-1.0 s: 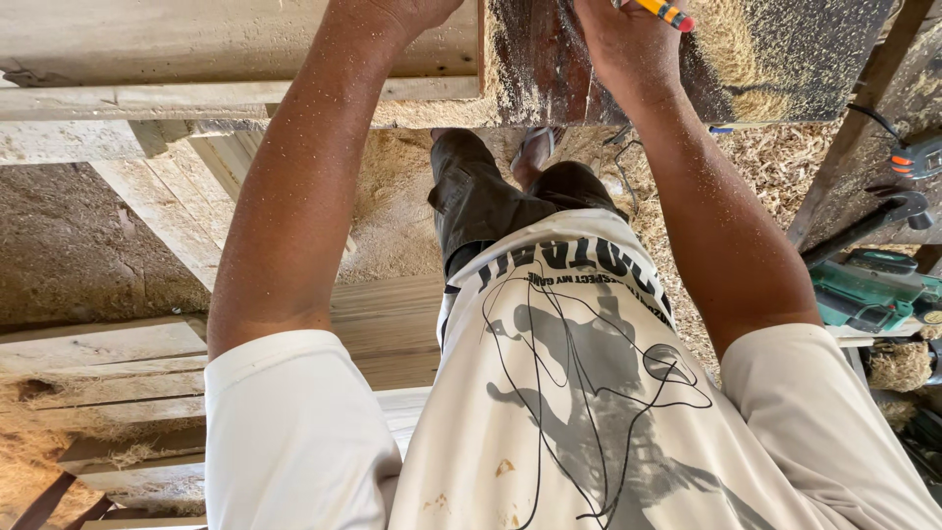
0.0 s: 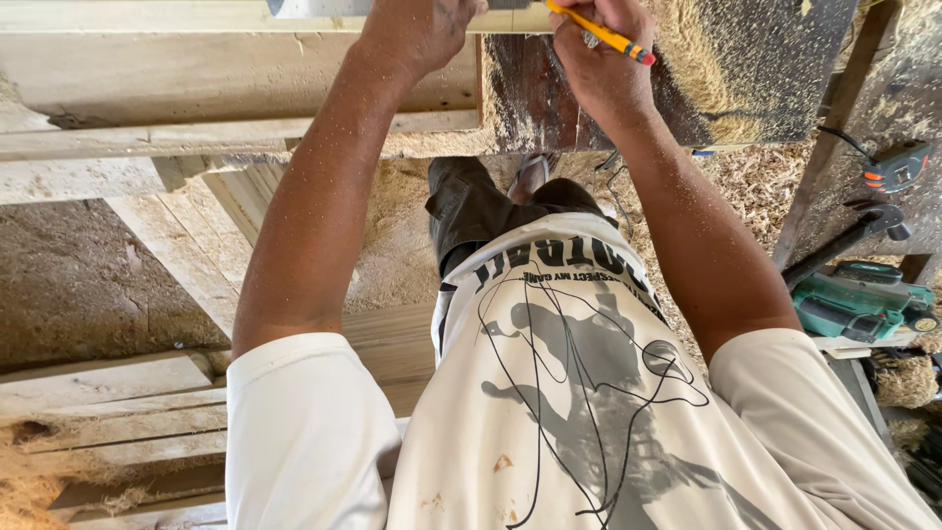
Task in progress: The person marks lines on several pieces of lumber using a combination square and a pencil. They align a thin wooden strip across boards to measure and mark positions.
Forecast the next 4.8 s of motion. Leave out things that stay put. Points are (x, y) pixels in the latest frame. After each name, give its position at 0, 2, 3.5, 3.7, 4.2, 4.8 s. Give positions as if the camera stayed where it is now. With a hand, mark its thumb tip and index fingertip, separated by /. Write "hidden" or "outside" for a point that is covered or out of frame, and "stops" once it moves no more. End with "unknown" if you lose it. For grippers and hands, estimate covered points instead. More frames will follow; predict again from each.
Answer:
metal try square: hidden (84, 26) (131, 16) (132, 16) (136, 14) (154, 17)
yellow pencil: (601, 32) (749, 109) (464, 211) (464, 214) (458, 212) (397, 64)
long thin wooden strip: (191, 16) (335, 35) (312, 42) (314, 41) (309, 40) (305, 43)
right hand: (567, 14)/(557, 9) (738, 55)/(751, 50) (442, 191)/(445, 165) (442, 194)/(446, 169) (440, 191)/(441, 169) (363, 43)/(361, 33)

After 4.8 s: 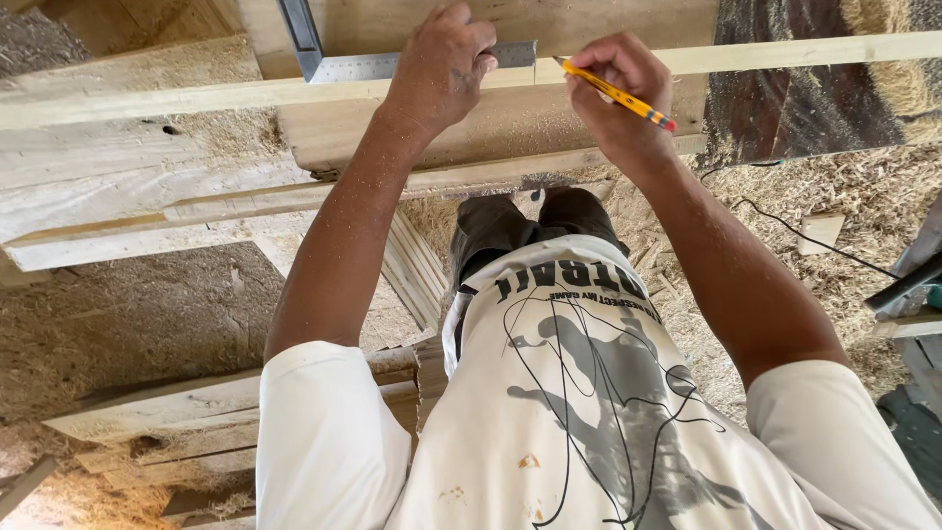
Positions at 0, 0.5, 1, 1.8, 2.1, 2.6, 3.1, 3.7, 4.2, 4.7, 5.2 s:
metal try square: (355, 66) (352, 70) (349, 71) (348, 72) (348, 73) (348, 73) (351, 76) (353, 81) (666, 213) (659, 232) (659, 75)
yellow pencil: (615, 93) (588, 98) (574, 100) (570, 101) (570, 101) (571, 100) (713, 78) (794, 200) (660, 286) (770, 274) (661, 138)
long thin wooden strip: (493, 77) (493, 81) (493, 80) (490, 82) (489, 83) (490, 83) (495, 81) (509, 82) (509, 82) (509, 82) (443, 51)
left hand: (496, 64)/(486, 52) (494, 66)/(483, 55) (492, 67)/(479, 59) (495, 66)/(483, 62) (493, 67)/(480, 59) (492, 69)/(481, 59) (496, 70)/(484, 60) (517, 21)/(504, 21) (732, 97)/(739, 109) (474, 115)/(485, 54) (509, 65)/(514, 24)
right hand: (575, 75)/(581, 66) (550, 78)/(549, 78) (537, 78)/(539, 80) (534, 78)/(536, 80) (533, 79)/(535, 79) (533, 81)/(535, 81) (672, 42)/(670, 31) (807, 162)/(748, 155) (650, 236)/(649, 221) (767, 223)/(762, 228) (638, 134)/(637, 127)

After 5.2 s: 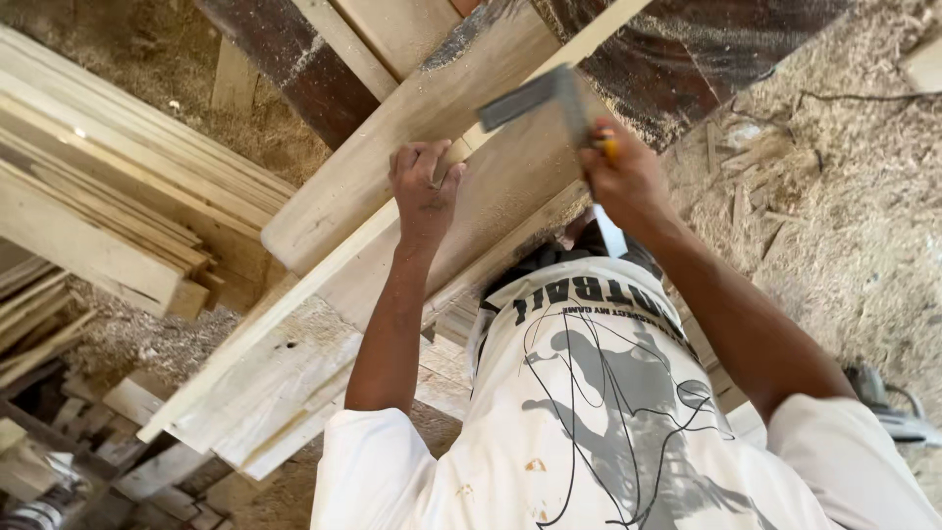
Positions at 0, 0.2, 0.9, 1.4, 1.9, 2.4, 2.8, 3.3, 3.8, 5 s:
metal try square: (571, 106) (487, 111) (492, 143) (496, 150) (495, 147) (489, 139) (488, 138) (488, 136) (489, 135) (883, 116)
yellow pencil: (608, 146) (519, 137) (544, 144) (630, 146) (573, 150) (532, 148) (533, 150) (536, 149) (539, 162) (837, 221)
long thin wooden strip: (400, 206) (383, 215) (383, 199) (385, 196) (387, 191) (383, 189) (383, 186) (383, 181) (386, 177) (436, 164)
left hand: (462, 171)/(446, 146) (450, 172)/(400, 129) (464, 169)/(458, 118) (461, 167)/(460, 117) (460, 169)/(460, 119) (462, 168)/(460, 120) (462, 168)/(460, 120) (458, 166)/(462, 119) (462, 165)/(462, 118) (472, 179)/(449, 145)
right hand: (586, 156)/(584, 149) (511, 152)/(518, 138) (526, 151)/(533, 142) (618, 118)/(584, 131) (550, 126)/(542, 119) (513, 138)/(506, 116) (510, 137)/(504, 118) (508, 138)/(501, 118) (511, 143)/(505, 125) (821, 201)/(853, 177)

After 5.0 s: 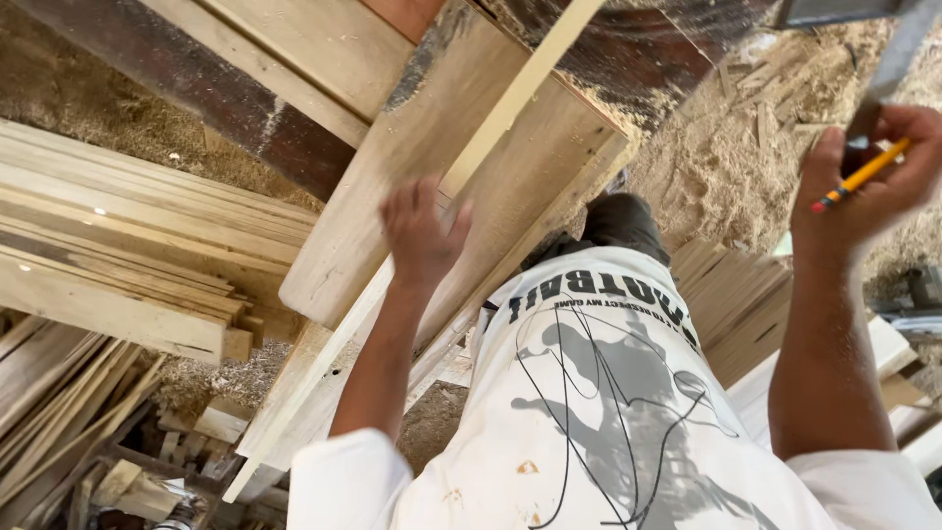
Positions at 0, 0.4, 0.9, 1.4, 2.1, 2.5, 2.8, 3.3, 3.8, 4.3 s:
metal try square: (901, 52) (769, 101) (623, 136) (653, 70) (661, 34) (666, 25) (646, 41) (665, 24) (673, 18) (676, 16)
yellow pencil: (861, 175) (792, 196) (672, 198) (698, 125) (707, 83) (718, 73) (706, 85) (726, 67) (736, 58) (739, 58)
long thin wooden strip: (427, 215) (441, 214) (452, 233) (472, 225) (506, 198) (499, 194) (500, 187) (510, 176) stops
left hand: (467, 206)/(437, 180) (482, 185)/(466, 172) (450, 257)/(430, 227) (577, 123)/(562, 57) (634, 80)/(609, 2) (635, 68)/outside (631, 70)/(597, 21) (634, 66)/outside (640, 67)/outside (643, 64)/outside
right hand: (841, 154)/(873, 126) (757, 173)/(784, 165) (637, 201)/(659, 169) (665, 134)/(688, 99) (678, 95)/(698, 54) (689, 81)/(707, 42) (677, 98)/(692, 56) (690, 86)/(710, 41) (701, 73)/(722, 28) (704, 74)/(724, 27)

